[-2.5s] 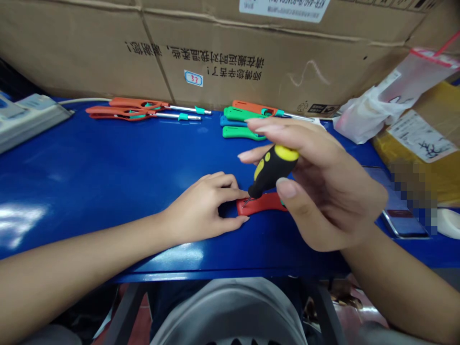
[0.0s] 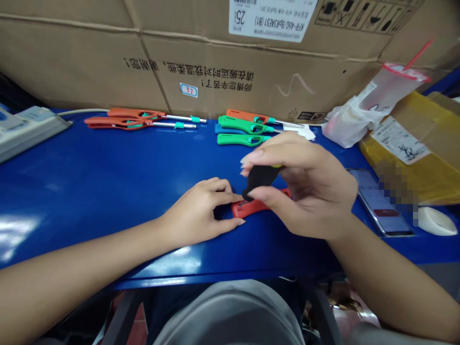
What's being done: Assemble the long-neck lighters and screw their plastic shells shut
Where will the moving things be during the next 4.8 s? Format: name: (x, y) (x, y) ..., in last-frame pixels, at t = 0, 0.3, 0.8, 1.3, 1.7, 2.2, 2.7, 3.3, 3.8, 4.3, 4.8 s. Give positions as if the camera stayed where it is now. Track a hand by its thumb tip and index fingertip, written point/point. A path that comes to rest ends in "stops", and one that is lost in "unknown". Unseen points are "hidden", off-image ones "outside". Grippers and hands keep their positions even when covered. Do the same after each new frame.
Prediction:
black and yellow screwdriver: (260, 179) (260, 178) (262, 184) (256, 176) (255, 181) (254, 179) (259, 185) (256, 185) (299, 126) (257, 161) (254, 162)
red long-neck lighter: (257, 205) (263, 203) (278, 195) (263, 202) (257, 203) (274, 194) (273, 195) (276, 198) (237, 198) stops
left hand: (243, 217)/(247, 205) (243, 217)/(247, 205) (242, 216)/(245, 204) (242, 217)/(245, 206) (242, 216)/(245, 207) (242, 215)/(245, 204) (241, 216)/(245, 205) (242, 216)/(241, 210) (201, 203)/(210, 189) (217, 203)/(221, 189) (209, 201)/(219, 191)
right hand: (237, 202)/(230, 166) (264, 188)/(241, 155) (244, 203)/(242, 164) (260, 188)/(237, 157) (261, 194)/(244, 172) (254, 194)/(235, 161) (259, 194)/(241, 169) (244, 206)/(238, 181) (309, 117)/(323, 104) (266, 165)/(260, 162) (262, 205)/(260, 191)

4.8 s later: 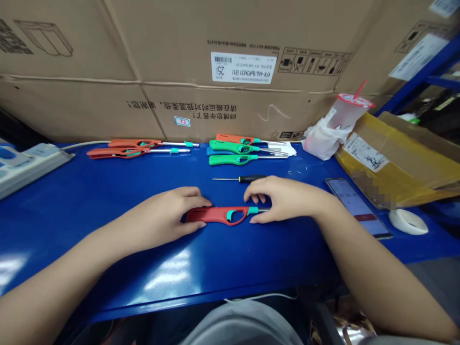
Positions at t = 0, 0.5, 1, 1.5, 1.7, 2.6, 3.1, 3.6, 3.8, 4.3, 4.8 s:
red long-neck lighter: (229, 215) (229, 165) (236, 155) (236, 156) (237, 155) (238, 139) (239, 145) stops
orange lighter body shell: (119, 153) (119, 153) (119, 153) (119, 153) (119, 153) (119, 153) (119, 153) (119, 153) (119, 153) (104, 157) (159, 197)
metal lighter neck with wires: (170, 150) (170, 150) (170, 150) (170, 150) (170, 150) (170, 150) (170, 150) (170, 150) (170, 150) (170, 156) (234, 206)
left hand: (204, 220)/(213, 209) (211, 172)/(212, 164) (223, 159)/(223, 151) (224, 160)/(224, 152) (224, 160)/(223, 154) (224, 141)/(222, 134) (232, 150)/(226, 139) (229, 155)/(226, 142) (216, 146)/(214, 140) (163, 158)/(164, 159) (222, 207)/(223, 204)
right hand: (253, 219)/(250, 207) (261, 162)/(259, 164) (266, 162)/(261, 150) (264, 165)/(258, 152) (265, 163)/(259, 150) (270, 155)/(266, 141) (264, 165)/(261, 156) (264, 165)/(260, 156) (265, 163)/(261, 156) (254, 178)/(250, 181) (254, 173)/(251, 170)

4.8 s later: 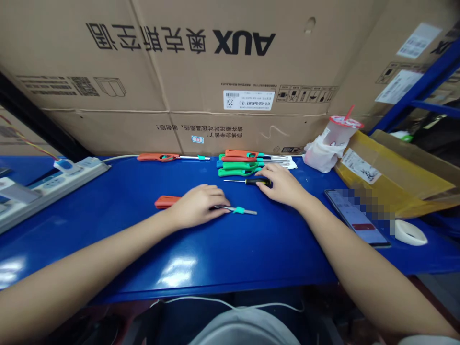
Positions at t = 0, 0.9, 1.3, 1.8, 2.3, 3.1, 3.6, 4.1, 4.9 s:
orange lighter body shell: (176, 202) (227, 222) (225, 222) (228, 224) stops
orange lighter cover shell: hidden (223, 216) (226, 209) (226, 216) (227, 218) (229, 213) (232, 203) stops
metal lighter neck with wires: (239, 210) (284, 228) (280, 227) (284, 228) hidden hidden (270, 219) (268, 207) (257, 213)
teal lighter trigger: hidden (242, 225) (242, 228) (242, 229) (241, 222) (241, 213) (243, 218) (241, 215) (242, 219)
left hand: (229, 212)/(230, 210) (214, 226)/(219, 217) (211, 207)/(219, 201) (209, 223)/(218, 215) (212, 225)/(221, 217) (216, 223)/(225, 214) (213, 214)/(216, 205) (214, 229)/(217, 221) (217, 223)/(217, 220)
right hand: (257, 184)/(255, 181) (251, 230)/(254, 226) (252, 216)/(256, 222) (252, 231)/(257, 224) (259, 230)/(261, 226) (250, 221)/(252, 221) (257, 211)/(262, 208) (261, 212)/(267, 215) (258, 213)/(261, 213)

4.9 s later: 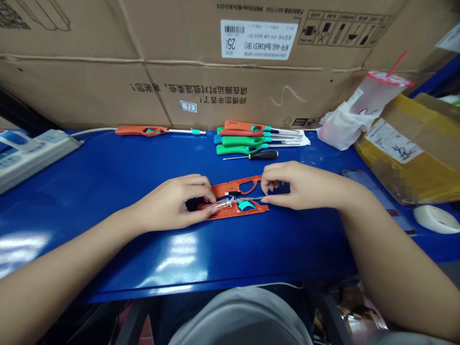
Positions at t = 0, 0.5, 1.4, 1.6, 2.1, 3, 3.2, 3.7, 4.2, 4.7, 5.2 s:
orange lighter body shell: (231, 211) (228, 221) (228, 221) (228, 221) (227, 222) (241, 221) (241, 221) (241, 221) (241, 221) (238, 220) (236, 212)
orange lighter cover shell: (231, 187) (231, 187) (227, 178) (227, 174) stops
metal lighter neck with wires: (264, 199) (275, 197) (268, 197) (268, 197) (268, 197) (268, 197) (268, 197) (276, 194) (276, 196) (284, 197) (283, 193)
teal lighter trigger: (245, 205) (248, 207) (255, 191) (254, 191) (255, 184) (255, 183) (260, 177) stops
left hand: (215, 210)/(216, 207) (213, 201)/(217, 198) (207, 185)/(212, 183) (209, 185)/(213, 180) (212, 235)/(209, 222) (215, 205)/(218, 201) (217, 203)/(219, 201) (213, 203)/(216, 199) (217, 202)/(221, 196) (216, 225)/(215, 214) (218, 212)/(214, 200)
right hand: (266, 199)/(269, 199) (259, 199)/(262, 208) (265, 186)/(263, 189) (266, 187)/(263, 186) (263, 175)/(264, 179) (254, 188)/(260, 181) (261, 182)/(258, 178) (263, 195)/(266, 195) (268, 199)/(267, 202) (283, 201)/(282, 203) (276, 197)/(279, 197)

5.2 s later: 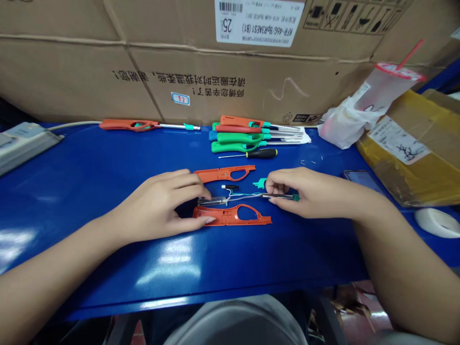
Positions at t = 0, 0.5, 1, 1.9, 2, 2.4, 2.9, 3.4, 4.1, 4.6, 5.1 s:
orange lighter body shell: (231, 217) (229, 220) (229, 220) (229, 220) (227, 225) (227, 225) (228, 223) (229, 223) (228, 216) (223, 212) (221, 212)
clear lighter fuel tank: (213, 201) (211, 201) (215, 205) (211, 207) (212, 216) (212, 228) (212, 228) (215, 230) (211, 224) (205, 218) (203, 216)
metal lighter neck with wires: (283, 196) (278, 197) (258, 199) (258, 199) (258, 199) (258, 199) (258, 199) (258, 199) (277, 197) (280, 196) (278, 191)
left hand: (211, 217)/(208, 203) (211, 203)/(211, 199) (211, 200)/(208, 200) (213, 212)/(216, 208) (213, 220)/(218, 218) (215, 233)/(217, 229) (202, 239)/(208, 219) (211, 235)/(216, 223) (201, 231)/(210, 219) (206, 222)/(214, 214) (203, 222)/(211, 213)
right hand: (274, 200)/(278, 200) (270, 199)/(271, 201) (243, 205)/(242, 202) (243, 202)/(246, 205) (243, 209)/(243, 210) (237, 233)/(231, 226) (240, 229)/(235, 224) (229, 229)/(226, 227) (260, 198)/(254, 197) (271, 198)/(272, 202) (271, 194)/(268, 198)

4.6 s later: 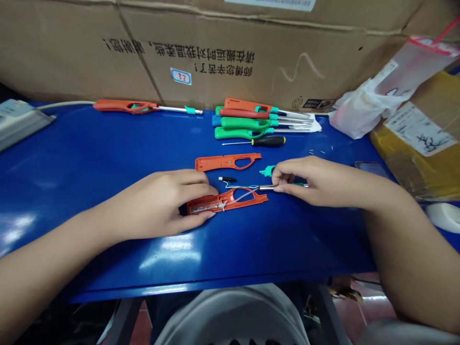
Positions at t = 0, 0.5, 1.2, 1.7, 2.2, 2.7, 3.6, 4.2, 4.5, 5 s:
metal lighter neck with wires: (287, 186) (287, 180) (286, 188) (285, 195) (271, 201) (272, 199) (274, 198) (274, 198) (274, 198) hidden
teal lighter trigger: (267, 172) (267, 172) (267, 172) (267, 172) hidden hidden (260, 174) (249, 175) (246, 186) (248, 196)
left hand: (209, 211)/(217, 202) (206, 210)/(213, 202) (207, 209)/(216, 198) (214, 195)/(217, 185) (222, 195)/(226, 194) (217, 199)/(222, 197) (224, 198)/(230, 195) (219, 194)/(232, 192) stops
right hand: (278, 188)/(278, 192) (279, 183)/(276, 188) (278, 195)/(277, 197) (282, 200)/(281, 204) (245, 199)/(240, 194) (247, 203)/(243, 195) (264, 180)/(259, 174) (247, 166)/(247, 176) (242, 181)/(248, 190) (246, 188)/(246, 199)

